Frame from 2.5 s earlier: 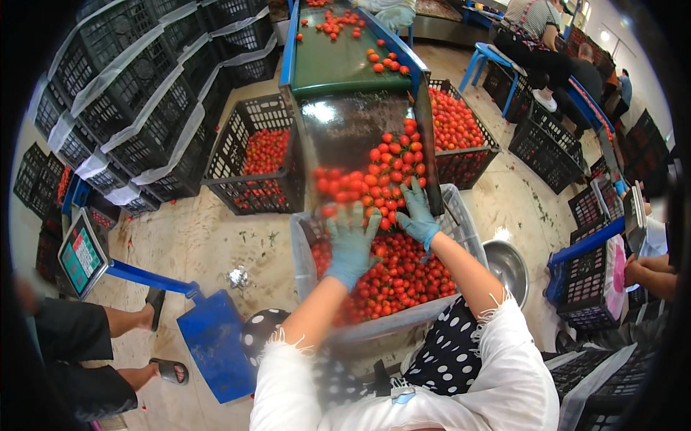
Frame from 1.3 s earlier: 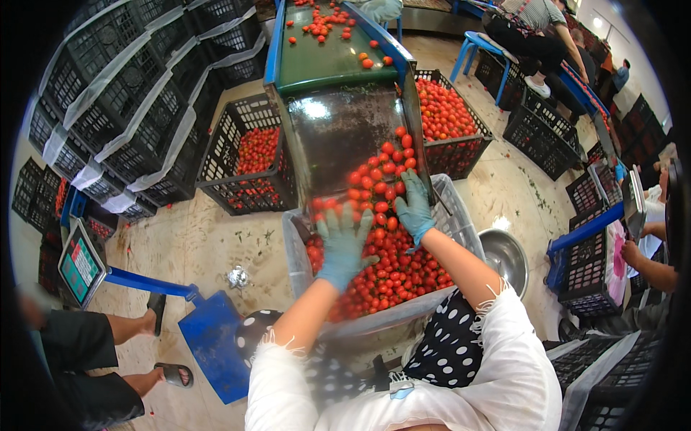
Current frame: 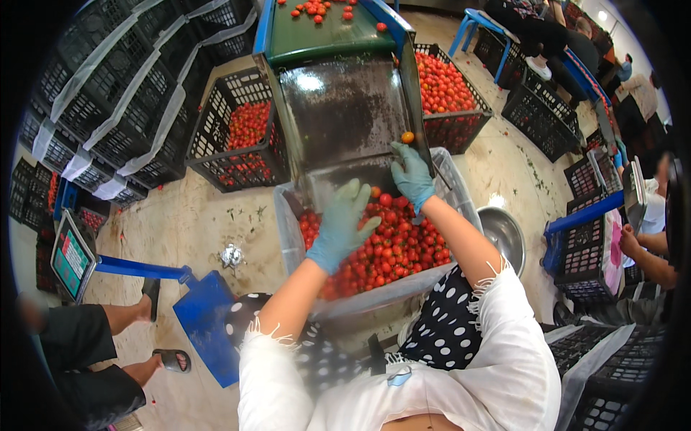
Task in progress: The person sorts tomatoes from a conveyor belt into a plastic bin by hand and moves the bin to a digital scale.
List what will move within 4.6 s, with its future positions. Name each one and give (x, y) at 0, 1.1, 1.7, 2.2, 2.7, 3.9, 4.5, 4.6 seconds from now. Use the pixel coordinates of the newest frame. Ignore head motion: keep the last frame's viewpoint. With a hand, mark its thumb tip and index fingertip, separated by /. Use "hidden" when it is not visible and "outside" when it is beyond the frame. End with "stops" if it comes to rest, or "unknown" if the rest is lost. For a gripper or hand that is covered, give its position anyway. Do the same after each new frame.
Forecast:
hinged metal chute flap: (352, 179) (356, 148) stops
left hand: (375, 220)/(367, 186) (310, 184)/(295, 156) (292, 188)/(276, 161) (287, 189)/(270, 164) (296, 194)/(280, 166) (289, 196)/(272, 168) (290, 193)/(275, 166) (298, 191)/(286, 165)
right hand: (395, 165)/(394, 143) (368, 216)/(365, 211) (383, 229)/(383, 222) (478, 152)/(471, 150) (354, 274)/(339, 273) (358, 285)/(359, 252) (402, 241)/(399, 239) (406, 225)/(404, 224)

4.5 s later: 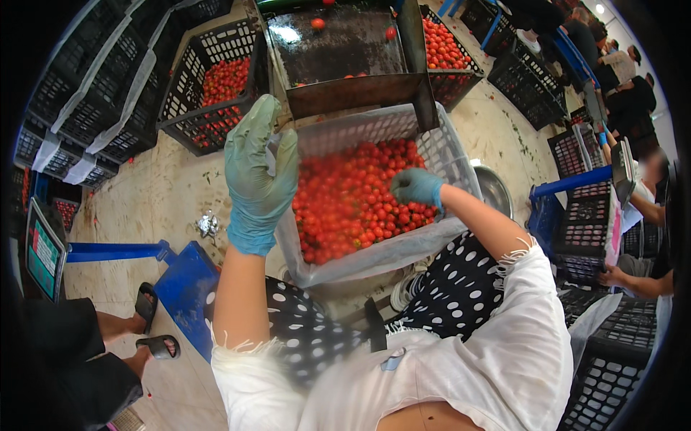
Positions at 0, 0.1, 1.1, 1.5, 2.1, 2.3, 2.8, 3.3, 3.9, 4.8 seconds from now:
hinged metal chute flap: (351, 94) (351, 94) (351, 94) (351, 94) (351, 94) (351, 94) (357, 91) (354, 91) (351, 91) (354, 107)
left hand: (288, 135)/(272, 101) (296, 132)/(285, 101) (324, 116)/(319, 87) (320, 116)/(312, 85) (326, 120)/(318, 89) (333, 131)/(321, 96) (334, 141)/(325, 102) (341, 152)/(333, 113) (335, 128)/(326, 96) (345, 138)/(338, 93)
right hand: (396, 195)/(392, 193) (402, 178)/(399, 177) (366, 247)/(351, 241) (393, 236)/(393, 234) (439, 124)/(437, 126) (409, 127)/(404, 112) (389, 121)/(397, 82) unknown

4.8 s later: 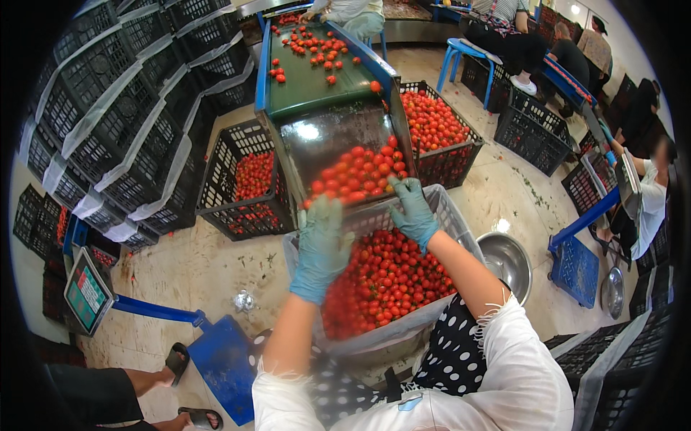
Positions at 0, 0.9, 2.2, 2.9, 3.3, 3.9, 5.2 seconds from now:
hinged metal chute flap: (355, 208) (367, 233) (363, 227) (358, 222) (356, 226) (353, 225) (355, 194)
orange-red tomato: hidden (398, 216) (404, 227) (436, 180) (461, 141) hidden hidden
left hand: (350, 235)/(338, 200) (370, 271)/(363, 233) (369, 263)/(369, 225) (379, 262)/(374, 224) (368, 248)/(359, 220) (358, 241)/(351, 227) (302, 221)/(319, 208)
right hand: (394, 207)/(391, 180) (393, 224)/(399, 216) (399, 215)/(399, 210) (383, 211)/(387, 201) (447, 140)/(452, 138) (386, 216)/(384, 189) (402, 264)/(400, 256)

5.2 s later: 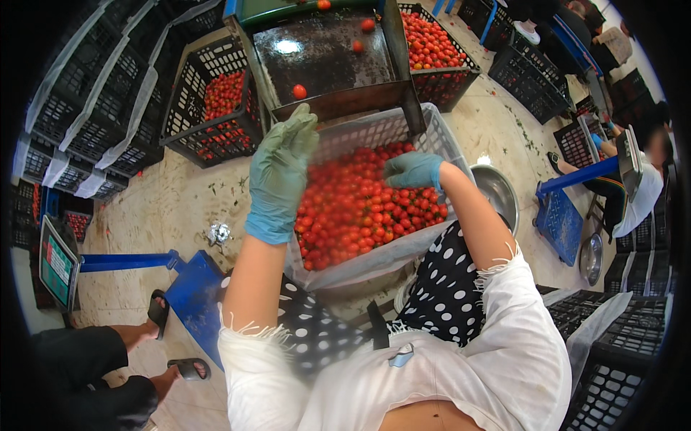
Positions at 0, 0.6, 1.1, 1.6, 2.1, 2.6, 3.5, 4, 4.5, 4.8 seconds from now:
left hand: (275, 130)/(295, 115) (250, 143)/(273, 125) (226, 151)/(247, 130) (216, 156)/(241, 133) (252, 141)/(275, 126) (271, 137)/(291, 124) (313, 138)/(300, 110) (300, 142)/(289, 115) (286, 150)/(274, 126) (292, 141)/(284, 119)
right hand: (390, 185)/(387, 176) (373, 191)/(368, 180) (324, 190)/(319, 184) (359, 210)/(361, 208) (458, 101)/(455, 100) (387, 114)/(387, 84) (333, 239)/(318, 228) (334, 217)/(333, 207) (393, 208)/(395, 192) (395, 227)/(395, 204)

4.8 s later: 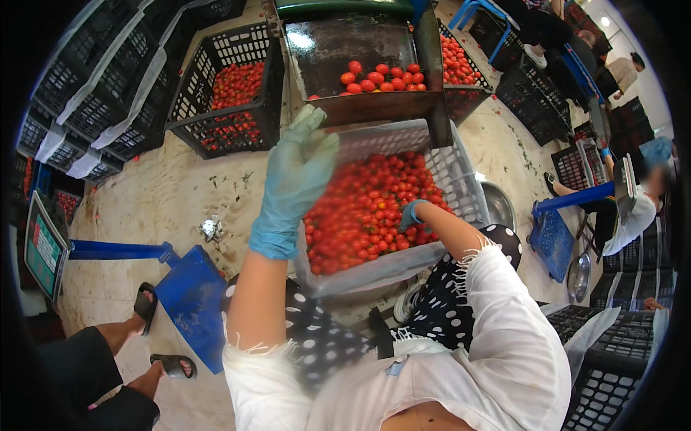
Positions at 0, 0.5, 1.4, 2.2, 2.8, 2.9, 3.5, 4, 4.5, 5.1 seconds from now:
hinged metal chute flap: (373, 108) (373, 108) (373, 108) (373, 108) (370, 110) (370, 115) (369, 140) (368, 147) (373, 144) (366, 146)
left hand: (331, 139)/(320, 116) (342, 139)/(332, 118) (333, 141)/(321, 118) (352, 143)/(342, 117) (361, 141)/(350, 99) (361, 143)/(349, 102) (370, 180)/(355, 148) (373, 181)/(359, 150) (365, 150)/(369, 142) (375, 141)/(365, 129)
right hand: (402, 235)/(402, 213) (347, 222)/(340, 215) (437, 215)/(438, 211) (422, 129)/(419, 114) (405, 128)/(412, 89) (410, 129)/(410, 98) (413, 149)/(408, 136) (404, 150)/(405, 135) (402, 149)/(402, 140) (388, 152)/(398, 140)

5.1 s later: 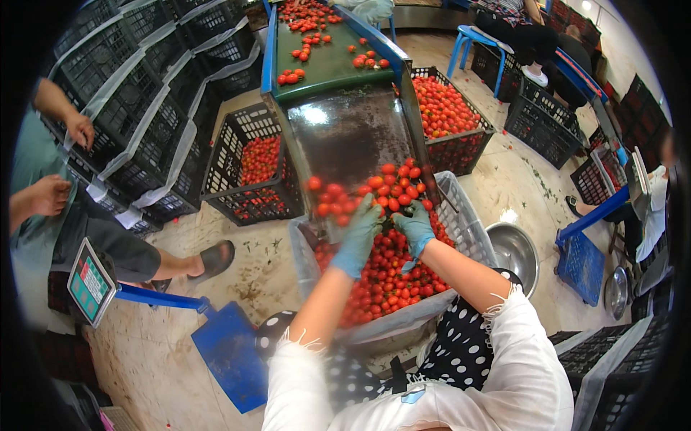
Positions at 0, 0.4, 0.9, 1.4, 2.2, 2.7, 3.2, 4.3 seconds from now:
left hand: (376, 208)/(369, 196) (394, 219)/(376, 198) (389, 216)/(373, 196) (404, 254)/(400, 229) (358, 234)/(366, 233) (348, 228)/(353, 222) (346, 226)/(352, 222) (299, 210)/(321, 196)
right hand: (393, 214)/(403, 201) (395, 211)/(402, 203) (396, 209)/(399, 204) (395, 218)/(392, 220) (415, 211)/(415, 202) (395, 178)/(396, 154) (396, 248)/(400, 235) (405, 241)/(410, 235)

